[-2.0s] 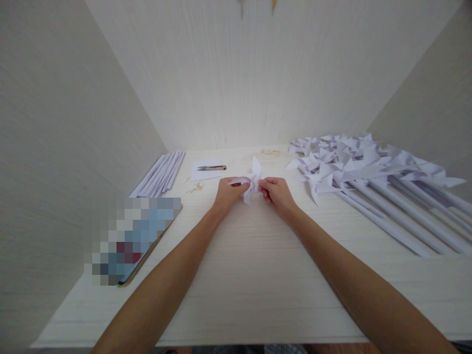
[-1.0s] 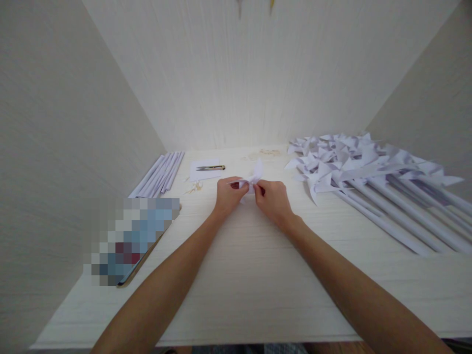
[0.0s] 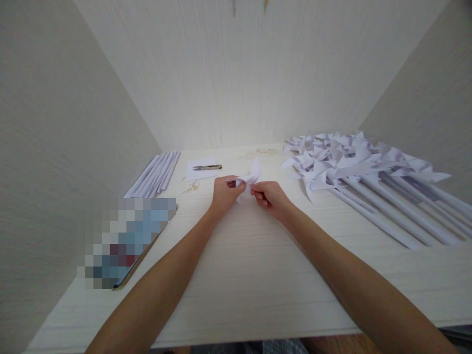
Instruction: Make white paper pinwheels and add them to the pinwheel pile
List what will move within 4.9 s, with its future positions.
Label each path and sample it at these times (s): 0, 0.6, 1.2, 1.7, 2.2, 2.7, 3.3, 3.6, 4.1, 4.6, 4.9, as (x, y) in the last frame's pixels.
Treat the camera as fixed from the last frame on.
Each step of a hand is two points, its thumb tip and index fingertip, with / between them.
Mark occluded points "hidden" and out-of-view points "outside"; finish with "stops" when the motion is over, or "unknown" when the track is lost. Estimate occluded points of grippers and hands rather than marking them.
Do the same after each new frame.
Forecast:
right hand: (251, 186)/(252, 197) (252, 187)/(252, 197) (252, 187)/(251, 197) (250, 185)/(250, 196) (252, 186)/(251, 196) (254, 185)/(255, 195) (258, 185)/(262, 194) stops

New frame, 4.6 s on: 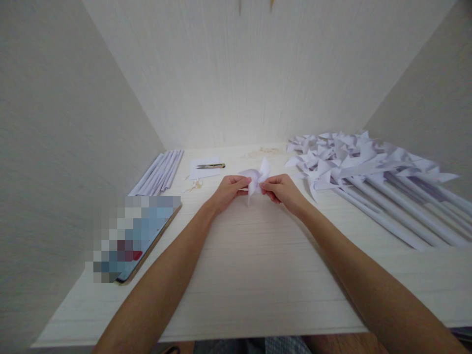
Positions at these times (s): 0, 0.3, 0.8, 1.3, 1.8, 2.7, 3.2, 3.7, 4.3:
left hand: (253, 179)/(254, 187) (249, 176)/(251, 184) (252, 179)/(255, 185) (254, 181)/(258, 181) (254, 182)/(258, 184) (247, 175)/(251, 177) (253, 180)/(256, 183) stops
right hand: (259, 184)/(264, 195) (259, 184)/(264, 194) (259, 185)/(263, 195) (262, 186)/(261, 194) (262, 186)/(261, 192) (263, 179)/(266, 182) (260, 186)/(258, 180) stops

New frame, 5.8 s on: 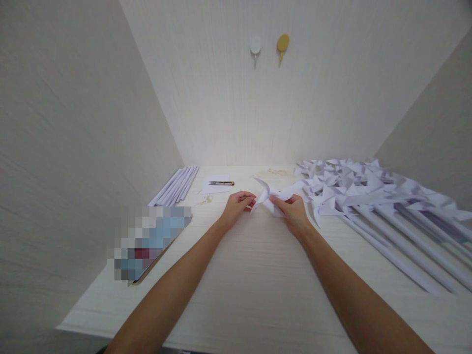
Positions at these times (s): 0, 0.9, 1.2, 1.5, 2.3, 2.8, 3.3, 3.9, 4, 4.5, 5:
white paper pinwheel head: (271, 197) (271, 196) (270, 196) (270, 197) (268, 198) (279, 191) (278, 192) stops
rolled white paper stick: hidden hidden hidden hidden hidden (237, 191) (247, 218) (246, 223) (247, 224) (250, 246) (250, 249)
left hand: (255, 199)/(255, 199) (230, 182)/(229, 179) (197, 179)/(197, 176) (184, 183)/(185, 181) (183, 184)/(182, 184) (240, 192)/(238, 191) (252, 217)/(251, 212) (251, 209)/(255, 204) (251, 210)/(253, 200) (260, 230)/(259, 199) (260, 233)/(262, 202)

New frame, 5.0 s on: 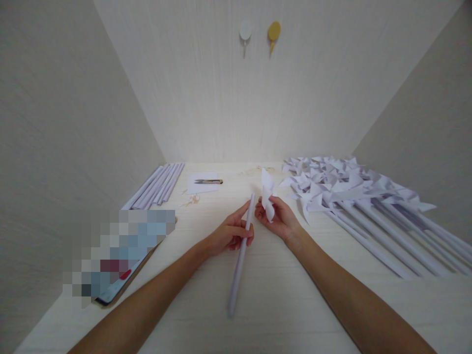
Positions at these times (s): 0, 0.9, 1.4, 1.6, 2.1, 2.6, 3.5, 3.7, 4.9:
white paper pinwheel head: (267, 193) (262, 193) (262, 193) (261, 191) (258, 188) (233, 175) (236, 176) (234, 176) (215, 181)
rolled white paper stick: (243, 252) (241, 252) (243, 252) (244, 252) (244, 247) (242, 229) (242, 230) (242, 229) (248, 223)
left hand: (253, 235)/(253, 201) (255, 236)/(255, 202) (255, 237)/(255, 202) (255, 236)/(255, 202) (255, 230)/(254, 199) (245, 209)/(239, 189) (246, 211)/(240, 191) (245, 210)/(240, 190) (245, 208)/(238, 206)
right hand: (264, 197)/(266, 197) (260, 196)/(264, 200) (261, 196)/(262, 198) (261, 195)/(262, 198) (266, 190)/(264, 194) (263, 190)/(254, 189) (257, 197)/(250, 202) (252, 201)/(251, 210) (238, 220)/(253, 223)

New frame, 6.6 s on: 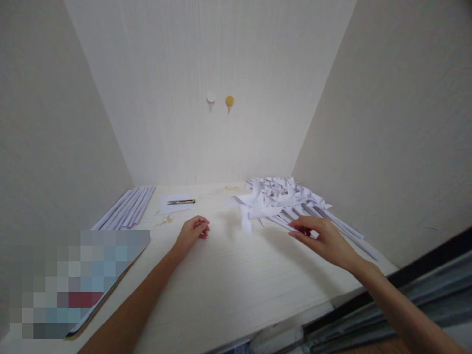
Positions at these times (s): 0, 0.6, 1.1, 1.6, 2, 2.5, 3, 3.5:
white paper pinwheel head: (252, 208) (319, 208) stops
rolled white paper stick: (287, 227) (346, 238) (342, 235) (344, 234) (349, 234) (349, 234) (349, 233) (350, 229)
right hand: (291, 232)/(289, 233) (342, 238)/(342, 240) (339, 233)/(340, 236) (341, 233)/(341, 236) (350, 232)/(352, 234) (351, 232)/(353, 237) (349, 232)/(352, 234) (349, 230)/(353, 232)

